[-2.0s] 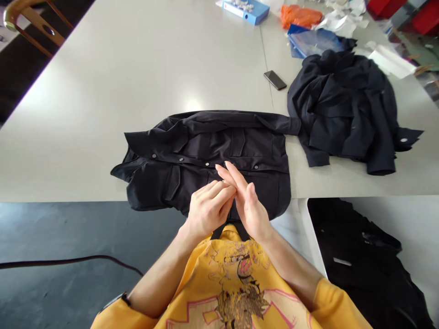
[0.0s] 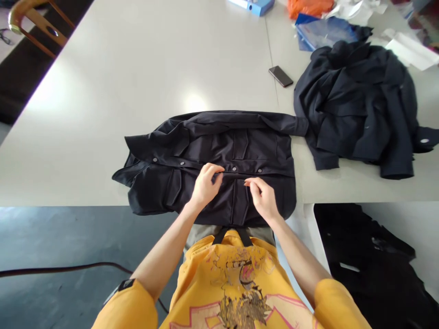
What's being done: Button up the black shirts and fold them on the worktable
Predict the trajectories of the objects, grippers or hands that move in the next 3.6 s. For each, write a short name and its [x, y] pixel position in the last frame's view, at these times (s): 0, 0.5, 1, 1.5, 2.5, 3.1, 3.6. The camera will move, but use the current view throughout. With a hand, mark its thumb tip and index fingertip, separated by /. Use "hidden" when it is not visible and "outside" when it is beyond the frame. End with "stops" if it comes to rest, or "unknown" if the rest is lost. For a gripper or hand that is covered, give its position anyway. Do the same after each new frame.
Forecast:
black button-up shirt: [214, 166] [217, 164] [217, 165] [217, 169] [220, 175] [218, 172] [215, 171]
left hand: [220, 174]/[224, 172] [233, 169]/[235, 168] [234, 170]/[236, 168] [234, 174]/[236, 173] [233, 167]/[233, 167] [232, 172]/[233, 172] [227, 174]/[232, 171]
right hand: [251, 183]/[244, 183] [242, 189]/[236, 180] [245, 192]/[237, 185] [248, 186]/[240, 181] [234, 183]/[235, 171] [237, 170]/[238, 171] [227, 172]/[244, 178]

